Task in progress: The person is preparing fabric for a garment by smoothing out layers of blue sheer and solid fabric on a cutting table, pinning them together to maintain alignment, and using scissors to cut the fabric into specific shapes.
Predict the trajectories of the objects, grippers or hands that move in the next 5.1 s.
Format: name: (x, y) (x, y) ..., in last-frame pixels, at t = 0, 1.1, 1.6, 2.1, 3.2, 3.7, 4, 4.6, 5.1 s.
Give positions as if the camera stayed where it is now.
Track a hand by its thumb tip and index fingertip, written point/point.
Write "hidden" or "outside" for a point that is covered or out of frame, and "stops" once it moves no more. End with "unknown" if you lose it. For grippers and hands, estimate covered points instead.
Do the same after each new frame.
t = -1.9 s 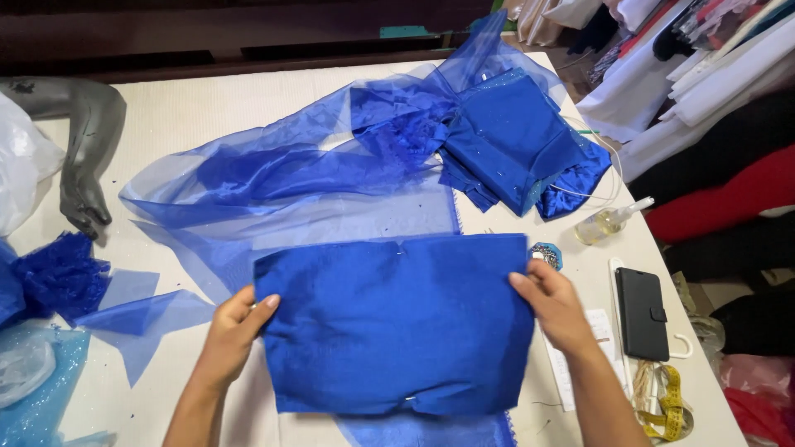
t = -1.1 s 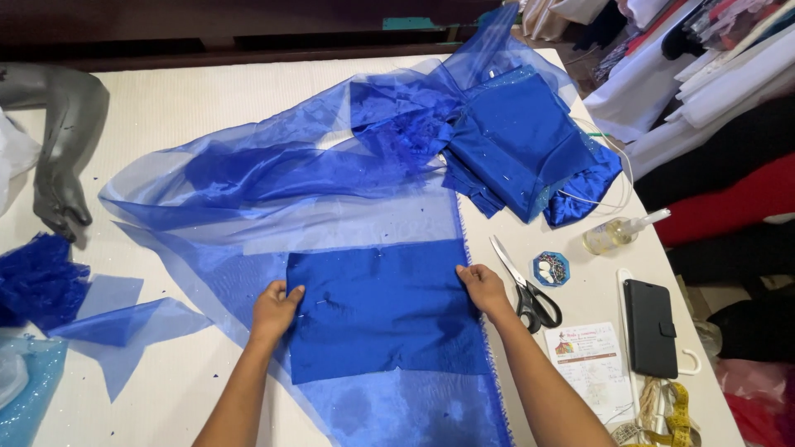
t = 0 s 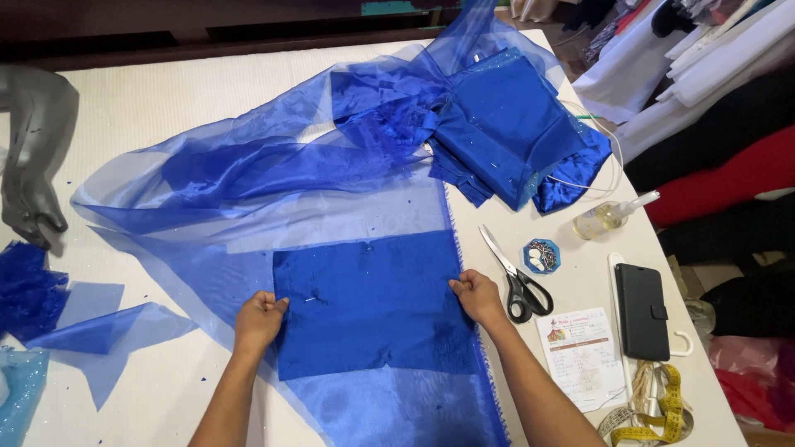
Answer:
pinned blue satin panel with glitter backing: (370, 305) (369, 303) (368, 303) (365, 304) (401, 309) (365, 306) stops
left hand: (285, 305)/(284, 309) (284, 297)/(286, 306) (281, 293)/(280, 302) (279, 295)/(279, 303) (295, 324)/(323, 317) (279, 292)/(283, 293) (277, 290)/(279, 295) (279, 287)/(270, 293) (276, 281)/(273, 283)
right hand: (453, 285)/(455, 289) (440, 265)/(447, 267) (442, 266)/(449, 268) (440, 266)/(447, 252) (439, 264)/(449, 236) (439, 265)/(448, 239) (439, 260)/(448, 240) (440, 260)/(447, 241) (444, 255)/(449, 242)

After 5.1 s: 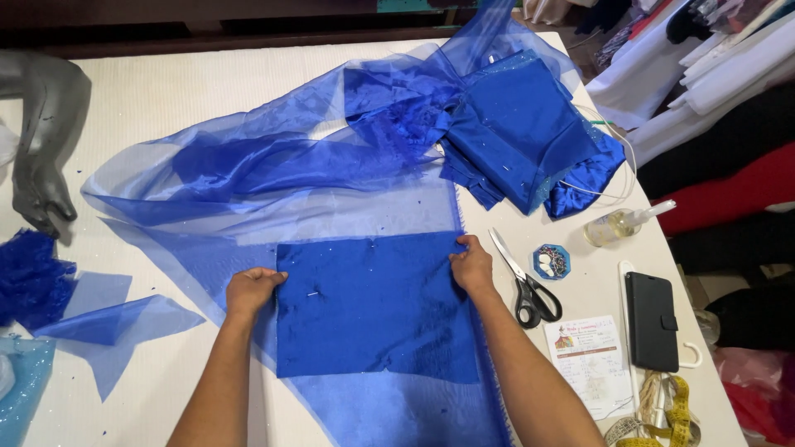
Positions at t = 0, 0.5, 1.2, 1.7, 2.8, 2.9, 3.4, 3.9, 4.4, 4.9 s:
left hand: (283, 277)/(280, 279) (283, 276)/(280, 277) (282, 274)/(278, 273) (284, 273)/(281, 273) (287, 270)/(281, 273) (287, 270)/(280, 273) (287, 270)/(278, 273) (287, 266)/(278, 271) (245, 345)/(236, 331) (260, 343)/(240, 344)
right hand: (453, 257)/(458, 244) (453, 256)/(460, 244) (463, 240)/(461, 220) (460, 233)/(460, 226) (460, 357)/(477, 363) (463, 355)/(477, 367) (471, 354)/(486, 360) (470, 357)/(489, 364) (465, 357)/(472, 351) (457, 315)/(460, 318)

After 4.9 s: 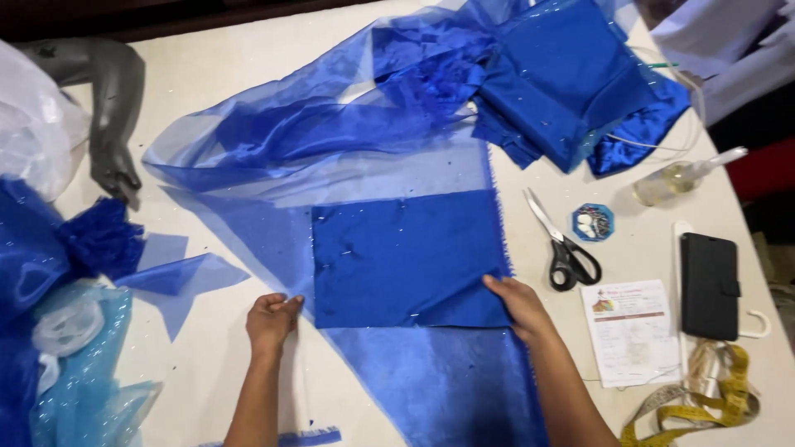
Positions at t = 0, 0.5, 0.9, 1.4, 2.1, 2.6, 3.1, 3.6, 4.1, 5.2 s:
pinned blue satin panel with glitter backing: (407, 262) (411, 170) (568, 42) (635, 68) (593, 135) stops
large sheer blue organza fabric: (373, 180) (355, 197) (374, 199) (370, 196) (372, 201) (378, 201) (374, 201) (376, 188) (375, 189) (369, 202)
left hand: (299, 299)/(282, 300) (293, 302)/(291, 303) (297, 295)/(292, 304) (301, 295)/(293, 302) (293, 296)/(289, 298) (254, 238)/(246, 246) (239, 220)/(230, 225) (241, 211)/(237, 208) (230, 206)/(217, 209) (303, 319)/(319, 303)
right hand: (486, 276)/(490, 279) (459, 127)/(453, 117) outside (664, 16)/(661, 13) (486, 203)/(486, 182) (487, 202)/(494, 187) (485, 196)/(492, 194) (486, 182)/(495, 182) (489, 188)/(500, 172) (387, 405)/(380, 388)

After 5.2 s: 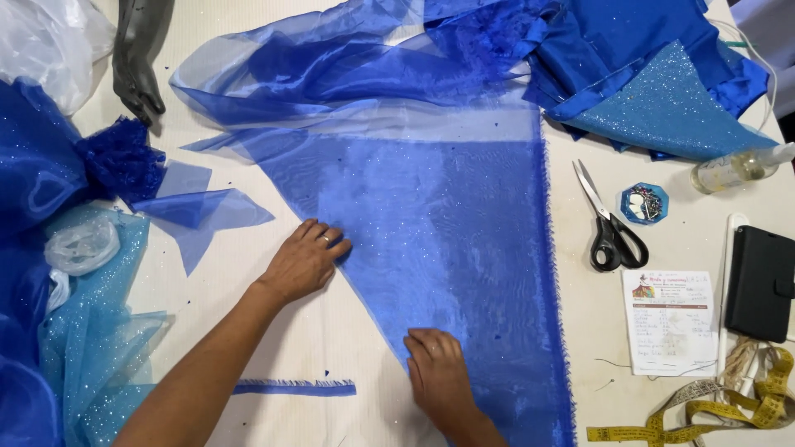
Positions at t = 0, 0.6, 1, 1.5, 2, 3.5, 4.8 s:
left hand: (330, 259)/(348, 245) (329, 275)/(333, 264) (341, 259)/(330, 244) (330, 265)/(318, 239) (374, 204)/(337, 168) (359, 177)/(335, 152) (417, 244)/(387, 209)
right hand: (412, 357)/(405, 339) (414, 355)/(400, 339) (403, 346)/(387, 325) (389, 345)/(375, 322) (484, 270)/(495, 249) (487, 190)/(511, 162) (513, 348)/(525, 324)

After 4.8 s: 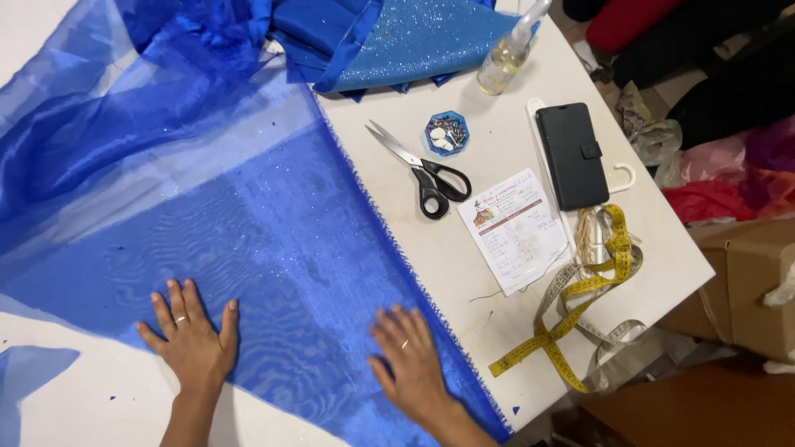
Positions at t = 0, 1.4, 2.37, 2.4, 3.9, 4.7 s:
pinned blue satin panel with glitter backing: (416, 43) outside (271, 340) (266, 346) (22, 327) (272, 248)
left hand: (230, 303)/(184, 282) (225, 301)/(165, 281) outside/(148, 430) outside outside (130, 258)/(139, 260)
right hand: (367, 357)/(368, 327) outside (305, 295)/(275, 280) (308, 303)/(277, 288) (176, 264)/(195, 233) (299, 190)/(312, 186)

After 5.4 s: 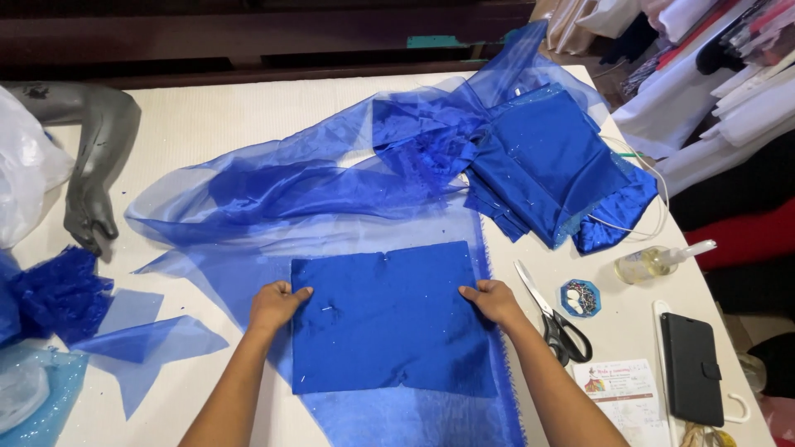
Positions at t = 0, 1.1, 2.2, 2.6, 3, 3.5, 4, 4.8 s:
left hand: (306, 293)/(297, 302) (283, 284)/(271, 267) (286, 287)/(271, 267) (285, 288)/(270, 267) (298, 290)/(269, 268) (308, 296)/(273, 269) (311, 290)/(274, 262) (315, 292)/(274, 263)
right hand: (459, 289)/(466, 301) (462, 294)/(472, 303) (473, 287)/(479, 296) (470, 288)/(479, 297) (469, 299)/(483, 307) (481, 309)/(491, 310) (475, 324)/(498, 333) (491, 388)/(503, 405)

